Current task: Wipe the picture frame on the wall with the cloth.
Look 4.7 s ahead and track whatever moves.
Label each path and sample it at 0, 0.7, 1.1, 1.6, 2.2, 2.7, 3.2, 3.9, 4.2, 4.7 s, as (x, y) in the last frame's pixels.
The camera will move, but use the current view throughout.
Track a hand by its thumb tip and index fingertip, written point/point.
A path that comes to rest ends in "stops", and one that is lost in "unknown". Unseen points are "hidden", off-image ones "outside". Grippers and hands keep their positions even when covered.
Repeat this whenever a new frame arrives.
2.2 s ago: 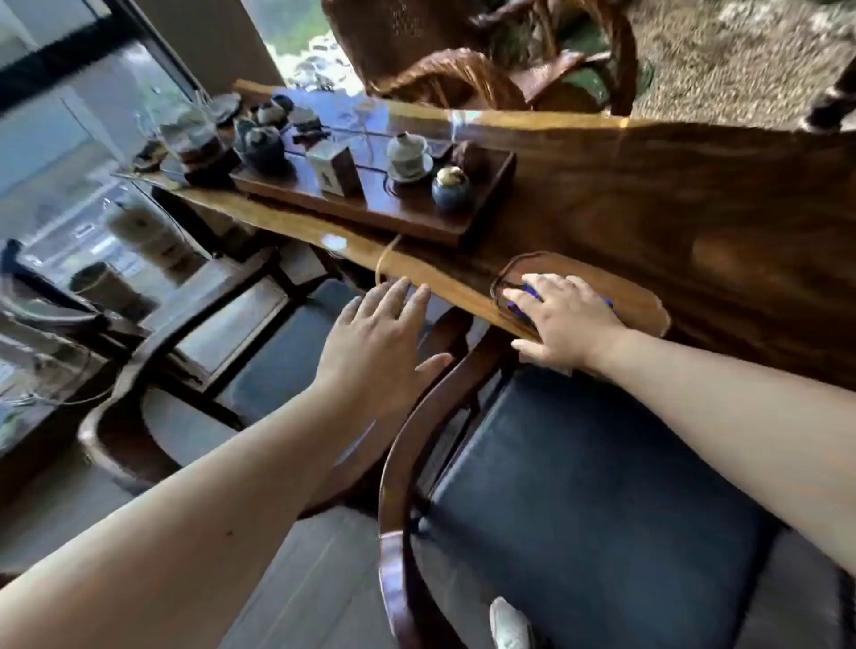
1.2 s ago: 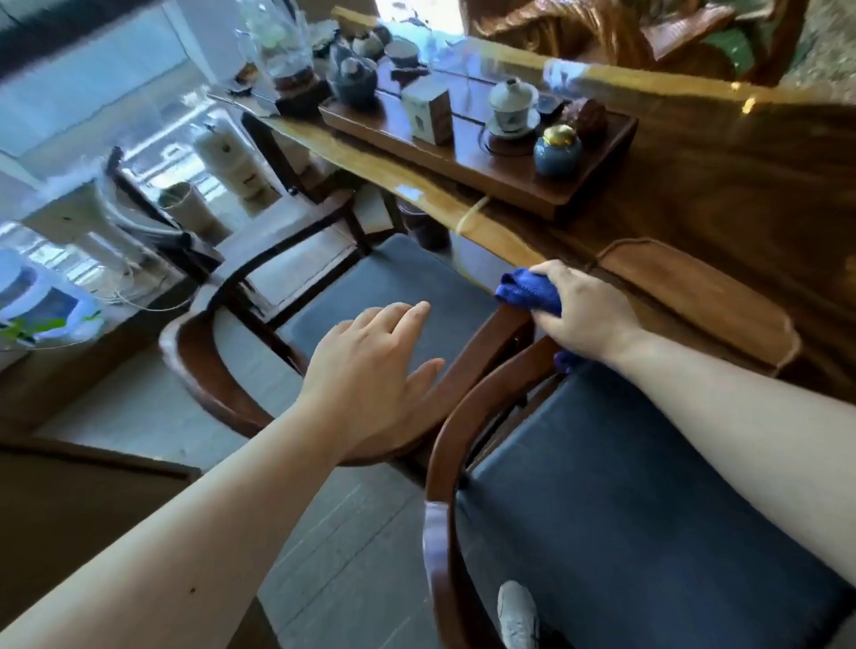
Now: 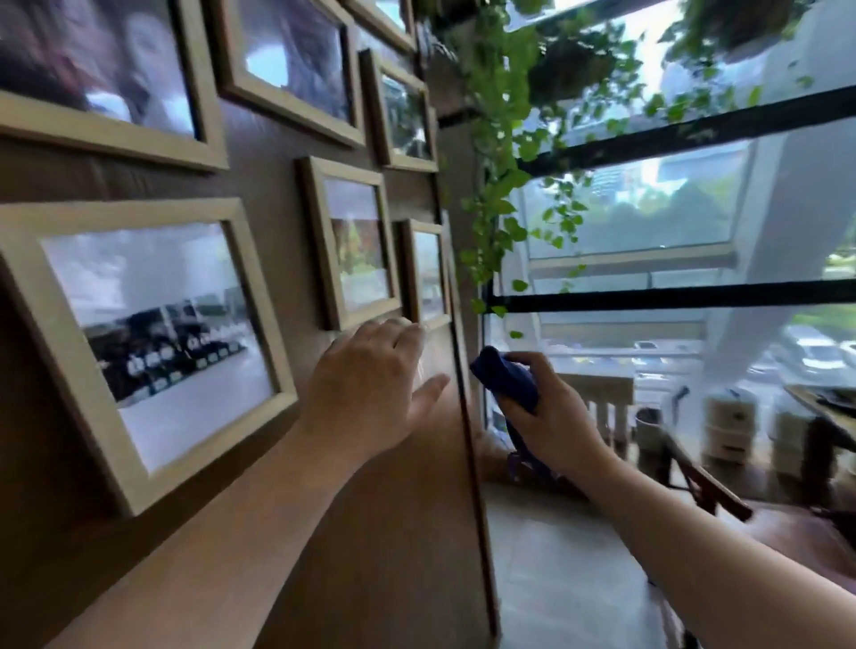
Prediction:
blue cloth: (506, 379) (389, 211) (344, 205) (347, 223) (354, 257) (357, 301) (390, 293) (365, 172) (346, 117) outside
left hand: (447, 377)/(421, 332) (356, 219)/(333, 162) (339, 235)/(324, 149) (339, 232)/(325, 149) (339, 238)/(322, 148) (339, 237)/(322, 149) (336, 239)/(320, 150) (327, 182)/(309, 118) (304, 128)/(279, 61) (277, 89)/outside
right hand: (497, 398)/(502, 360) (386, 224)/(385, 190) (347, 228)/(340, 191) (350, 243)/(340, 210) (364, 277)/(349, 250) (365, 320)/(349, 295) (395, 300)/(384, 287) (372, 194)/(362, 155) (351, 139)/(344, 96) (273, 15)/outside

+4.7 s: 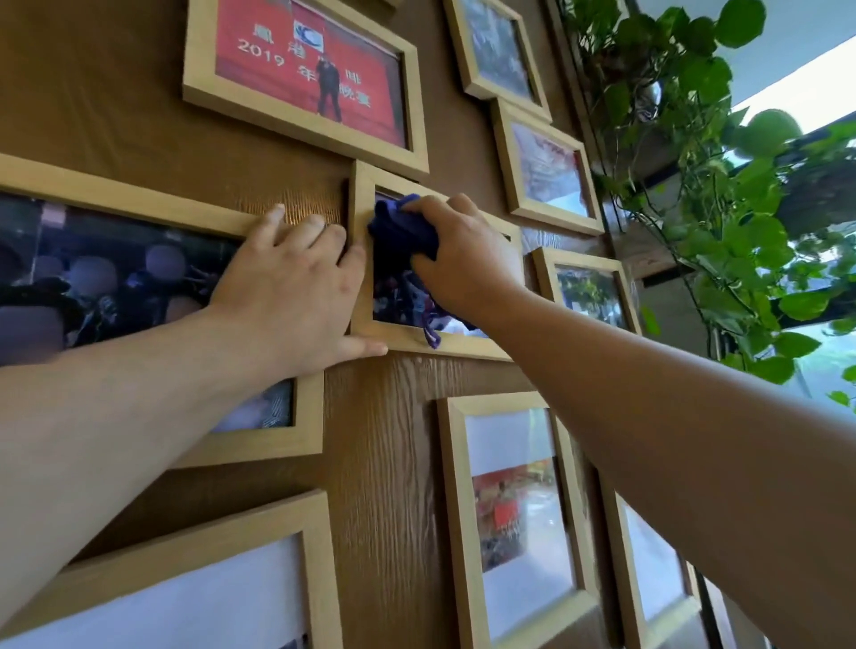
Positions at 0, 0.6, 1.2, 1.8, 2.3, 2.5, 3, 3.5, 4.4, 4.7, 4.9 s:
blue cloth: (401, 230) (487, 269) (484, 313) (433, 314) (511, 326) (483, 314) (147, 230) outside (147, 362) (157, 375) outside
left hand: (396, 342)/(357, 233) (392, 345)/(358, 240) (396, 345)/(356, 239) (398, 342)/(359, 239) (399, 342)/(361, 235) (391, 342)/(351, 232) (30, 358)/outside outside outside outside outside
right hand: (414, 255)/(407, 207) (500, 284)/(496, 247) (500, 333)/(486, 296) (442, 333)/(424, 296) (521, 345)/(502, 310) (497, 337)/(481, 297) (182, 289)/(151, 196) (52, 319)/outside (173, 395)/(154, 321) (182, 410)/(150, 338) outside

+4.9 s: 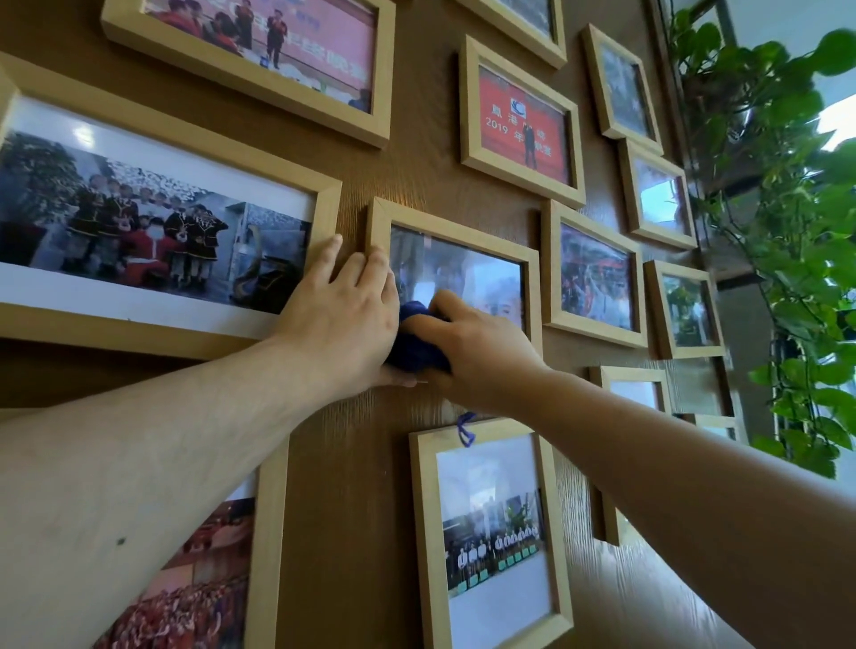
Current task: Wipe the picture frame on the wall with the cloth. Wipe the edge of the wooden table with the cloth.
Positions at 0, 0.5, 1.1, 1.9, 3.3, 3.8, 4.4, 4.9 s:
blue cloth: (416, 343) (463, 355) (553, 433) (472, 517) outside (563, 613) (841, 588) outside
left hand: (423, 371)/(388, 258) (425, 369)/(389, 253) (456, 474)/(441, 376) (449, 516)/(461, 425) (447, 526)/(458, 426) (459, 521)/(467, 436) (796, 632)/(761, 532) outside
right hand: (418, 366)/(402, 322) (468, 372)/(453, 340) (551, 454)/(551, 408) (470, 556)/(465, 499) outside/(473, 640) outside/(550, 595) outside/(835, 548) outside

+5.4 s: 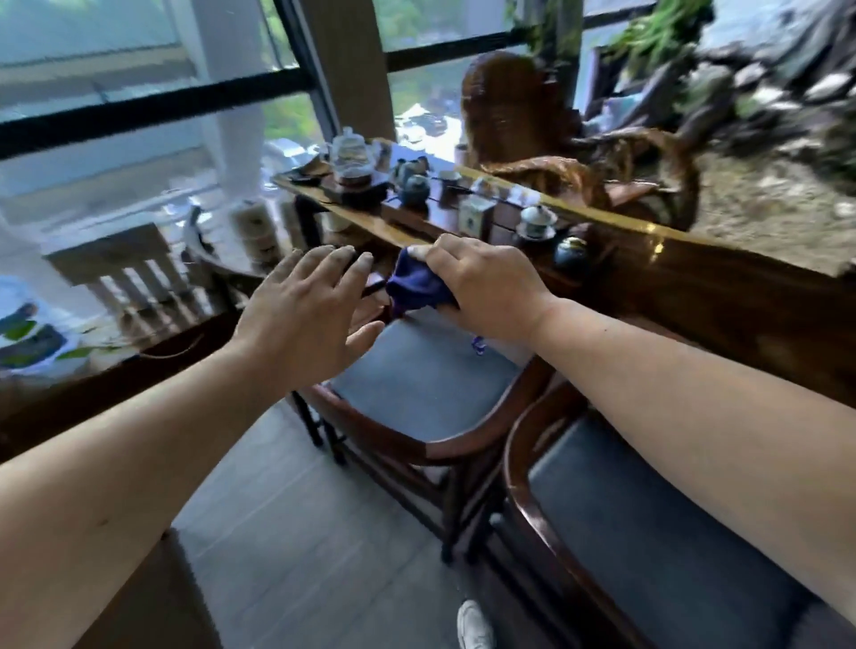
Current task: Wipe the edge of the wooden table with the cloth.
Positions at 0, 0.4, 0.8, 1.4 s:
blue cloth: (417, 282) (593, 312) (669, 355) (674, 358)
left hand: (379, 323)/(362, 254) (557, 342)/(541, 277) (649, 373)/(626, 322) (639, 401)/(616, 367)
right hand: (435, 298)/(418, 248) (606, 334)/(598, 282) (679, 371)/(673, 334) (685, 373)/(686, 349)

